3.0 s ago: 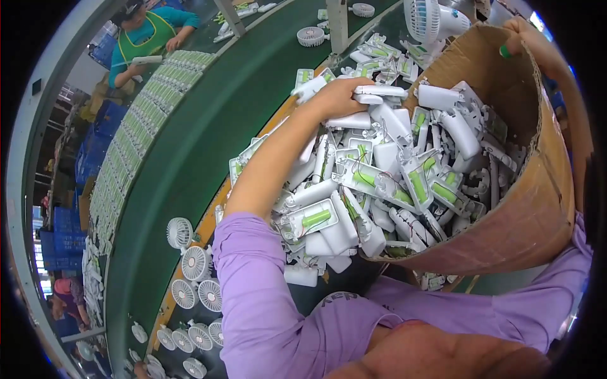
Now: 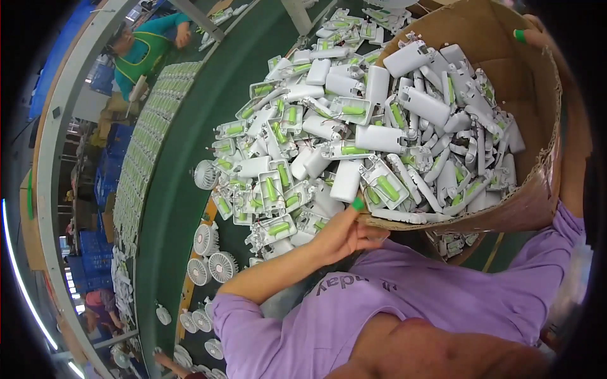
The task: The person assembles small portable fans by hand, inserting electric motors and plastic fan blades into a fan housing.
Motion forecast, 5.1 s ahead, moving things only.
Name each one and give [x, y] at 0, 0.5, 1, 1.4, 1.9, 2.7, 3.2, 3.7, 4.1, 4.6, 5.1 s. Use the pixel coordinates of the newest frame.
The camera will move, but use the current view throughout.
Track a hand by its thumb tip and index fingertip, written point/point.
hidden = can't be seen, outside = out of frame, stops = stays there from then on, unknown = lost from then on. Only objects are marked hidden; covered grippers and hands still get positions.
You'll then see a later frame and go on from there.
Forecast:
cardboard box: [465, 123] [465, 141] [465, 163] [487, 174] [475, 195] [438, 158] [438, 168] [438, 168] hidden hidden hidden
white round fan head: [206, 174] [206, 174] [206, 174] [206, 174] [206, 174] [206, 174] [213, 148] [219, 131] [202, 197] [194, 243] [190, 248]
left hand: [365, 203]/[383, 216] [368, 195]/[373, 203] [375, 167]/[378, 175] [413, 189]/[408, 188] [420, 209]/[419, 208] [424, 194]/[420, 181] [209, 143]/[211, 127] [235, 120]/[233, 114] [214, 182]/[213, 177] [209, 231]/[205, 226] [207, 239]/[199, 233]

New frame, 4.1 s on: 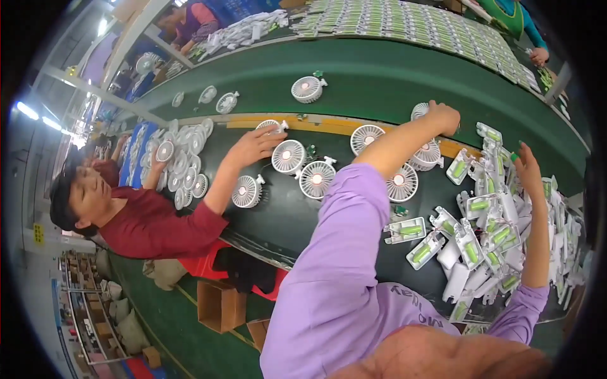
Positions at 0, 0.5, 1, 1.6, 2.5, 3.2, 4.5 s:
white round fan head: [422, 114] [365, 113] [364, 113] [375, 115] [401, 122] [399, 115] [416, 171]
white handle shell with green battery: hidden hidden hidden hidden [498, 146] [492, 134] [451, 163]
left hand: [449, 130]/[450, 125] [400, 136]/[400, 128] [402, 141]/[405, 128] [415, 153]/[417, 140] [414, 163]/[418, 162] [409, 149]/[414, 137] [432, 142]/[435, 138]
right hand: [519, 160]/[523, 144] [516, 157]/[516, 148] [516, 159]/[516, 152] [515, 156]/[514, 155] [493, 143]/[498, 135] [504, 130]/[502, 124] [456, 150]/[456, 142]

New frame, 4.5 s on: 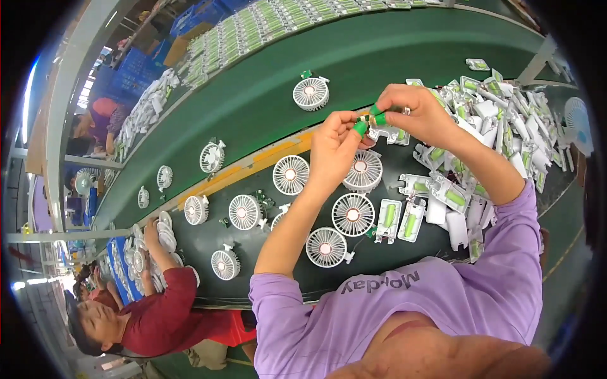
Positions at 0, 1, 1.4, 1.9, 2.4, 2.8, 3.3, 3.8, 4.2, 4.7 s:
white round fan head: [360, 164] [369, 156] [369, 156] [382, 142] [389, 147] [401, 56] [444, 29] stops
white round fan head: [310, 94] [310, 94] [310, 94] [310, 94] [310, 94] [372, 80] [312, 109] [323, 108] [282, 95] [225, 129]
white handle shell with green battery: [390, 134] [399, 138] [402, 138] [401, 134] [410, 136] [420, 21] [442, 38] stops
white handle shell with green battery: hidden hidden hidden hidden hidden hidden hidden [436, 104] [447, 99] [457, 75]
left hand: [361, 126]/[362, 119] [369, 139]/[375, 130] [375, 140]/[382, 131] [390, 133]/[395, 125] [395, 129]/[402, 124] [376, 69]/[370, 59] [352, 97]/[351, 87] [361, 114]/[363, 102] [290, 114]/[288, 105] [234, 115]/[231, 107]
right hand: [388, 119]/[384, 111] [396, 128]/[396, 117] [403, 131]/[403, 121] [412, 127]/[413, 120] [418, 121]/[426, 117] [418, 19]/[414, 16] [438, 99]/[422, 86] [444, 100]/[433, 95] [460, 86]/[453, 80] [466, 52]/[455, 44]

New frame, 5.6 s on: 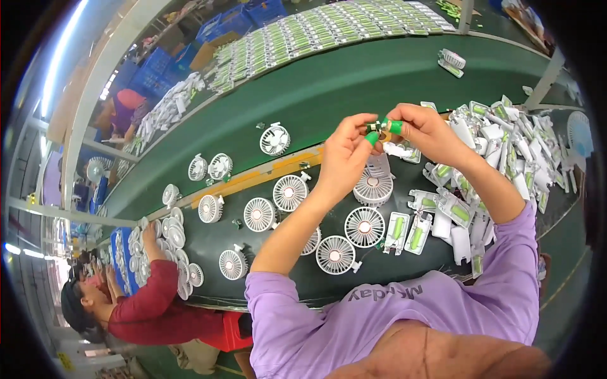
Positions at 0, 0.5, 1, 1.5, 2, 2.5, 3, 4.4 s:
white round fan head: [373, 169] [379, 171] [378, 169] [377, 166] [385, 127] [391, 94] [439, 71] [439, 71]
white round fan head: [373, 189] [373, 189] [373, 189] [373, 189] [373, 189] [373, 189] [373, 189] [349, 150]
white round fan head: [274, 140] [274, 140] [274, 140] [274, 140] [274, 140] [274, 115] [231, 147] [231, 147]
white handle shell with green battery: [402, 152] [401, 154] [400, 154] [406, 155] [404, 162] [410, 84] [423, 66] [423, 66]
white handle shell with green battery: [411, 145] [411, 145] [411, 145] [411, 145] [411, 145] [411, 145] [413, 144] [395, 136]
left hand: [372, 140]/[375, 119] [377, 146]/[383, 138] [382, 155]/[388, 149] [390, 164]/[397, 156] [398, 164]/[404, 159] [289, 138]/[288, 132] [338, 159]/[331, 161] [340, 135]/[339, 120]
right hand: [396, 126]/[390, 128] [400, 136]/[405, 138] [410, 148]/[414, 143] [416, 154]/[419, 148] [419, 156]/[424, 150] [425, 68]/[423, 73] [420, 128]/[422, 127] [386, 119]/[378, 118]

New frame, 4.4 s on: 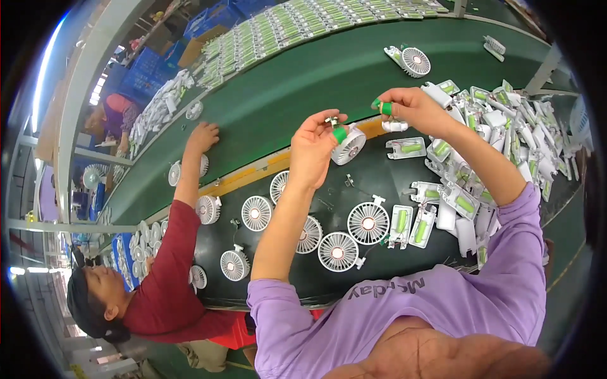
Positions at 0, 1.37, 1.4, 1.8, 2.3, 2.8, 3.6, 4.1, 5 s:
white round fan head: [348, 144] [387, 170] [388, 169] [397, 183] [399, 181] [355, 83] [385, 48] stops
white round fan head: [194, 111] [194, 111] [194, 111] [194, 111] [194, 111] [194, 111] [244, 133] [250, 141] [283, 129]
white handle shell with green battery: [396, 125] [416, 169] [417, 169] [422, 174] [424, 177] [353, 60] [408, 49] stops
white handle shell with green battery: hidden hidden hidden hidden hidden hidden [458, 87] [404, 132] [434, 68]
left hand: [338, 127]/[336, 111] [383, 161]/[386, 153] [384, 162]/[387, 154] [389, 167]/[396, 158] [392, 168]/[401, 161] [338, 74]/[340, 69] [259, 145]/[249, 129] [263, 127]/[250, 128] [298, 120]/[298, 111]
right hand: [386, 108]/[377, 107] [410, 152]/[407, 144] [411, 153]/[409, 145] [416, 157]/[416, 150] [413, 162]/[415, 157] [456, 71]/[464, 72] [452, 86]/[462, 78] [418, 133]/[408, 120] [445, 64]/[441, 61]

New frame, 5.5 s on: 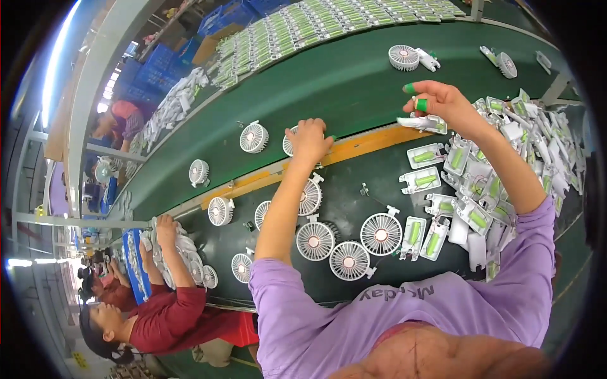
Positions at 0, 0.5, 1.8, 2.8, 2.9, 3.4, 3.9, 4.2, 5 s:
white round fan head: [295, 143] [274, 150] [376, 180] [391, 100] [392, 80] stops
white round fan head: [253, 138] [253, 138] [253, 138] [294, 112] [305, 111] [300, 131] [385, 154] [387, 178] [388, 180]
white handle shell with green battery: [422, 124] [411, 143] [394, 175] [418, 85] [421, 86] stops
white handle shell with green battery: [426, 154] [426, 154] [426, 154] [426, 154] [426, 154] [421, 129] [398, 144] [403, 151] [408, 165]
left hand: [322, 138]/[320, 130] [303, 140]/[301, 131] [374, 161]/[379, 152] [321, 112]/[307, 96] [319, 114]/[305, 103] [329, 123]/[328, 117] [366, 132]/[366, 119] [376, 140]/[376, 131] [383, 158]/[389, 149]
right hand: [419, 102]/[408, 94] [412, 121]/[405, 121] [401, 148]/[402, 144] [419, 71]/[414, 66] [430, 86]/[420, 73] [418, 118]/[412, 116] [399, 127]/[392, 125] [401, 131]/[401, 130] [417, 149]/[418, 143]

